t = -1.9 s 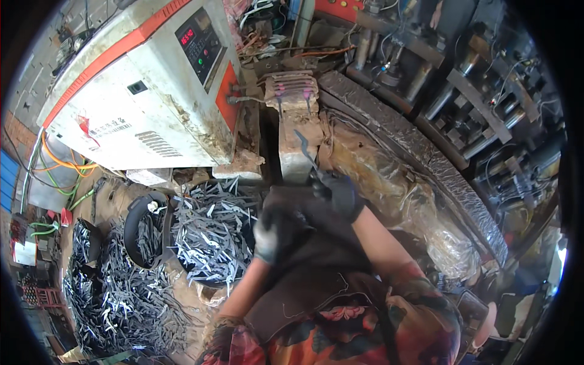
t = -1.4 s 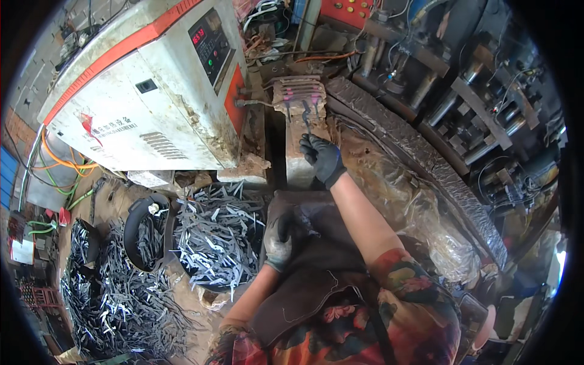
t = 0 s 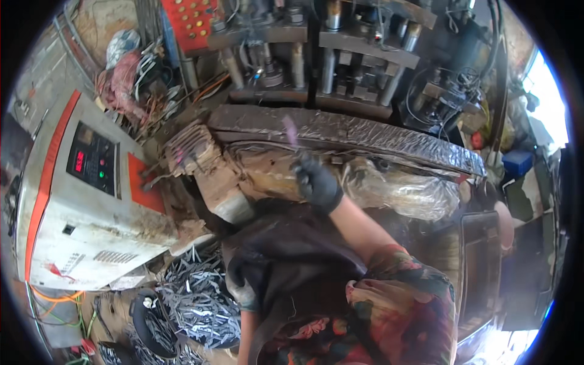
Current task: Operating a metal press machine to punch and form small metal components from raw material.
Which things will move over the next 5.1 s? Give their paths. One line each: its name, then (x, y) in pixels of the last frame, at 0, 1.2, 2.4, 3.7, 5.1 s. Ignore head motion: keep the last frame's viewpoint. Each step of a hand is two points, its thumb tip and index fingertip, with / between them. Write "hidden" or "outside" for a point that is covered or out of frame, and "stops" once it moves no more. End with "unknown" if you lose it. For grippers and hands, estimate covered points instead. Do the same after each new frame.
curved flat steel blank: (180, 161) (180, 161) (180, 161) (188, 167) (410, 120)
curved flat steel blank: (294, 141) (365, 92) stops
left hand: (246, 267)/(245, 261) (246, 262)/(244, 257) (259, 251)/(254, 245) (259, 264)/(248, 256) (260, 260)/(257, 256)
right hand: (301, 156)/(298, 167) (368, 161)/(363, 167) (454, 113)/(443, 114) (194, 170)/(191, 184) (402, 141)/(397, 147)

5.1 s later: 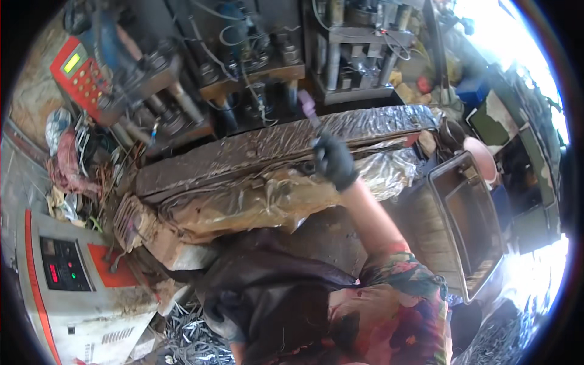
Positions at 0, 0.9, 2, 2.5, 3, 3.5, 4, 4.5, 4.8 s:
curved flat steel blank: (311, 113) (372, 79) (365, 79) hidden hidden hidden hidden hidden hidden
curved flat steel blank: (141, 230) (141, 230) (141, 230) (141, 230) (141, 230) (141, 230) (141, 230) (141, 230) (154, 245)
left hand: (225, 301)/(222, 297) (227, 294)/(222, 290) (221, 303)/(215, 299) (221, 303)/(217, 299) (219, 303)/(217, 299) (220, 292)/(217, 287) (221, 300)/(214, 295) stops
right hand: (321, 134)/(317, 144) (382, 88)/(375, 91) (343, 150)/(340, 158) (281, 117)/(275, 124) (266, 91)/(255, 100) (403, 131)/(399, 136) (254, 182)/(245, 182) (147, 223)/(159, 239) (168, 240)/(173, 253)

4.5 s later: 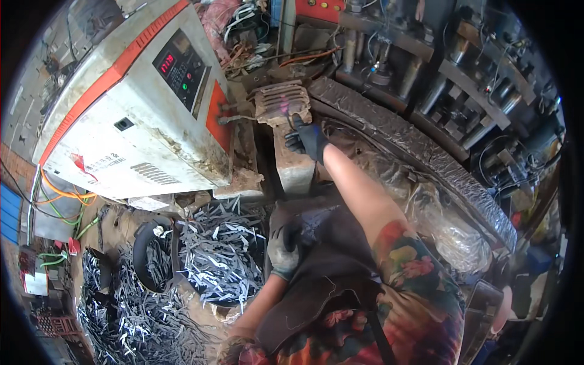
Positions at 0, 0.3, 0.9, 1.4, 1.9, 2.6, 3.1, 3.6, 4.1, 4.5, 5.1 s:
curved flat steel blank: hidden hidden hidden hidden hidden hidden hidden (494, 177) (502, 165) (513, 278) hidden
curved flat steel blank: (287, 116) (296, 138) (453, 116) (442, 114) (454, 117) (454, 117) (454, 117) hidden hidden hidden hidden
left hand: (297, 235)/(293, 227) (293, 234)/(291, 226) (298, 233)/(296, 226) (293, 234)/(290, 228) (296, 237)/(292, 226) (299, 232)/(297, 225) (300, 232)/(297, 226) (321, 212)/(315, 204) (336, 202)/(330, 194) (340, 203)/(337, 195) (310, 247)/(303, 234)
right hand: (293, 116)/(289, 136) (306, 146)/(297, 158) (446, 117)/(437, 120) (444, 117)/(442, 119) (433, 184)/(427, 183) (438, 192)/(431, 196) (455, 193)/(442, 196) (499, 176)/(496, 177) (513, 174)/(507, 172) (513, 275)/(512, 265) (377, 176)/(363, 187)

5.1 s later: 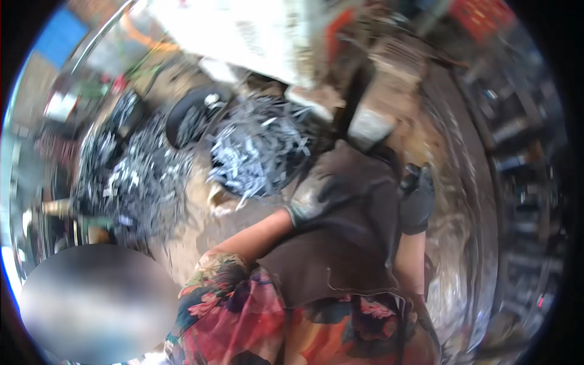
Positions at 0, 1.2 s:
left hand: (333, 193)/(335, 178) (231, 134)/(240, 136)
right hand: (432, 171)/(414, 171) (353, 118)/(341, 120)

